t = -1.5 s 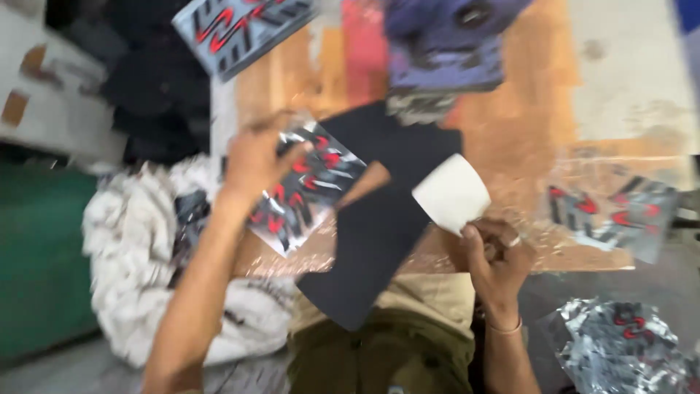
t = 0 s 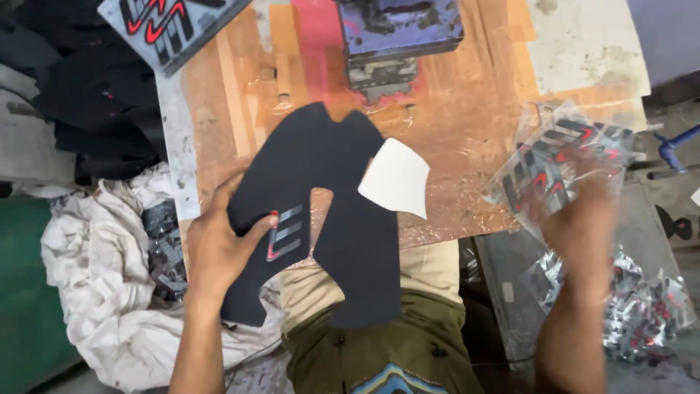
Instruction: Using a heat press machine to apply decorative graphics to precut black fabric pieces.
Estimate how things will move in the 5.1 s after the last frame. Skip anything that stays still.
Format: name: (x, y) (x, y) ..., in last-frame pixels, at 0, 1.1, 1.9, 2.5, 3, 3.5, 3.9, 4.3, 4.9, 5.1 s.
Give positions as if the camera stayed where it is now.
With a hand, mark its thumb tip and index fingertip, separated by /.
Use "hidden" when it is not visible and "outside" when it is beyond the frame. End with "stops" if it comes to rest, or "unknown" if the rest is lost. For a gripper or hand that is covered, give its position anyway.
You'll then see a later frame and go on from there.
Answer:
black fabric shoe upper: (323, 175) (325, 204) (89, 91) stops
white patch with brown tape: (395, 178) (344, 171) (68, 113) (131, 55) stops
clear sheet of red and black graphics: (538, 181) (528, 192) stops
black fabric shoe upper: hidden hidden hidden hidden outside outside (371, 183) (369, 181) (354, 183) (358, 183)
left hand: (280, 218)/(244, 170) (261, 212)/(251, 197) (91, 150)/(75, 133) outside unknown
right hand: (528, 189)/(564, 154) (397, 199)/(404, 168) (396, 191)/(400, 170) (403, 192)/(402, 173) (404, 192)/(403, 177) (556, 208)/(537, 169) (419, 222)/(420, 202) (414, 216)/(420, 199) (316, 234)/(304, 222) (309, 244)/(307, 204)

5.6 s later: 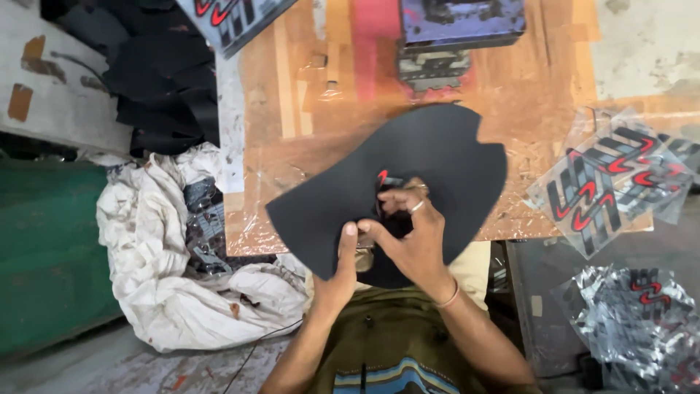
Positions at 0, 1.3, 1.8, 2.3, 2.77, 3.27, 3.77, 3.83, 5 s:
black fabric shoe upper: (410, 175) (398, 197) (387, 195) (403, 198) (418, 194) (437, 198) (407, 200) (398, 197) (376, 192)
left hand: (348, 226)/(352, 218) (369, 229)/(373, 219) (323, 245)/(330, 227) (399, 223)/(393, 204) (402, 219)/(403, 204) (398, 242)/(407, 212) (393, 216)/(380, 195) (383, 209)/(379, 191) (327, 197)/(328, 239)
right hand: (361, 222)/(380, 197) (408, 218)/(416, 193) (410, 240)/(423, 193) (420, 218)/(416, 197) (420, 212)/(420, 183) (429, 194)/(429, 193) (442, 181)/(438, 181) (444, 183)/(440, 183) unknown

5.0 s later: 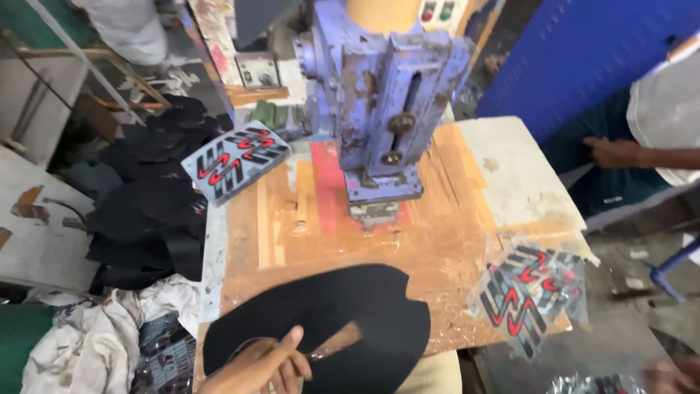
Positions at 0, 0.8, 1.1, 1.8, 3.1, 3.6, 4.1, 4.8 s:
black fabric shoe upper: (339, 317) (323, 288) (326, 284) (334, 285) (180, 372) hidden hidden hidden
black fabric shoe upper: (262, 15) outside outside hidden (292, 333) (297, 348) (311, 357) (320, 350)
left hand: (296, 325)/(297, 370) (291, 308)/(283, 294) (293, 304)/(287, 290) (292, 302)/(281, 285) (257, 286)/(295, 266) (297, 294)/(319, 286) (333, 293)/(334, 292) (323, 281)/(316, 296)

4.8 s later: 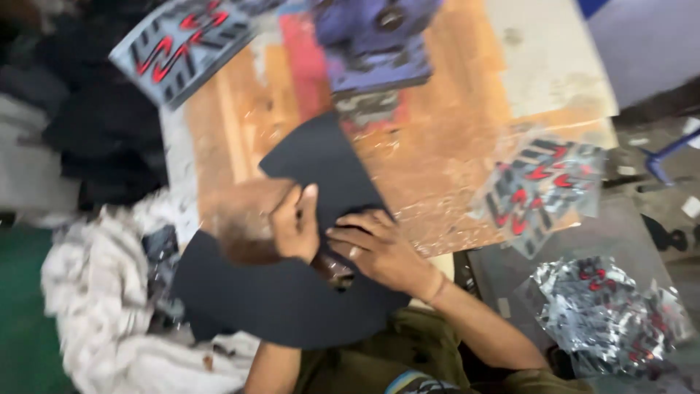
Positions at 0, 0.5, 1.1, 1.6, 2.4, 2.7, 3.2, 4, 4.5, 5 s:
black fabric shoe upper: hidden (199, 323) hidden hidden hidden hidden (195, 282) hidden hidden (593, 154)
black fabric shoe upper: (317, 257) (335, 269) (336, 266) (326, 268) (312, 235) (328, 258) (348, 268) (315, 228) (291, 239) (221, 237)
left hand: (313, 190)/(308, 206) (332, 194)/(324, 201) (356, 213)/(352, 197) (353, 210)/(341, 196) (346, 200)/(323, 205) (341, 186)/(328, 195) (350, 194)/(340, 199) (304, 185)/(276, 187) (250, 184)/(256, 172) (177, 215)/(172, 206)
right hand: (351, 256)/(335, 242) (375, 262)/(369, 231) (364, 243)/(368, 223) (358, 237)/(370, 224) (370, 269)/(373, 259) (351, 239)/(356, 206) (376, 270)/(367, 264) (529, 251)/(516, 235) (385, 325)/(384, 296) (643, 157)/(654, 143)

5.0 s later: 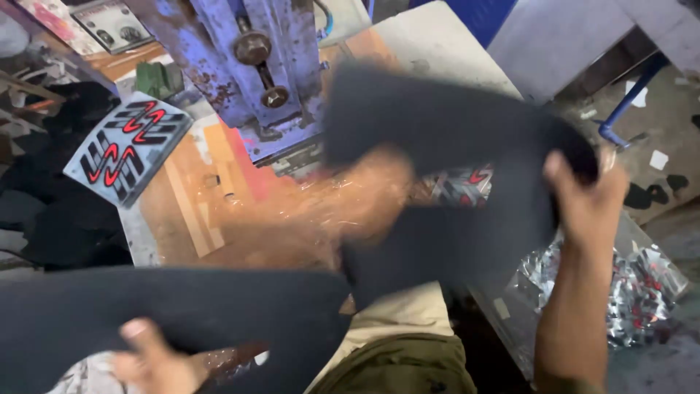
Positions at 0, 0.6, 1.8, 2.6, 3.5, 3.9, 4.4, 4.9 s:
clear sheet of red and black graphics: (448, 190) (448, 190) (448, 190) (448, 190) (366, 265) (318, 254) (411, 159) (332, 146)
black fabric shoe upper: (481, 175) (419, 95) stops
black fabric shoe upper: (197, 323) (346, 259) (345, 189) (336, 202) (346, 180) (346, 180) (335, 206) (336, 201)
left hand: (136, 322)/(135, 311) (257, 278)/(252, 270) (261, 209)/(229, 173) (242, 216)/(221, 192) (252, 280)/(314, 241) (274, 265)/(290, 225) (300, 203)/(253, 164) (298, 208)/(261, 178)
right hand: (538, 160)/(545, 145) (495, 109)/(525, 87) (316, 227)/(309, 182) (339, 222)/(337, 199) (388, 260)/(369, 251) (393, 280)/(394, 245) (445, 166)/(454, 147) (352, 135)/(352, 113)

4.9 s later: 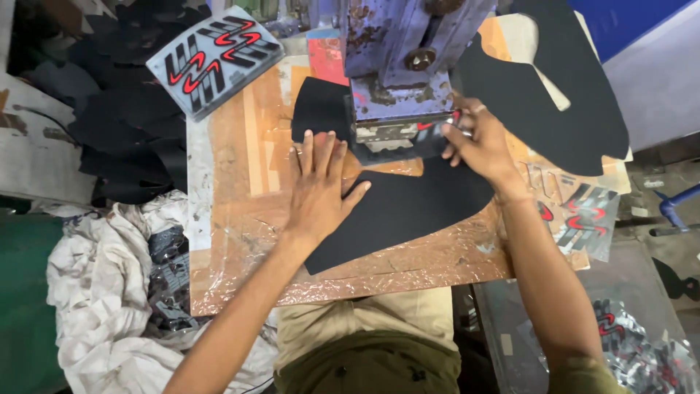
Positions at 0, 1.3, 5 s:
clear sheet of red and black graphics: (421, 131) (422, 136) (413, 154)
left hand: (368, 183)/(342, 140) (365, 186)/(360, 157) (345, 287)/(348, 272)
right hand: (448, 127)/(455, 104) (442, 126)/(445, 103) (474, 280)/(472, 288)

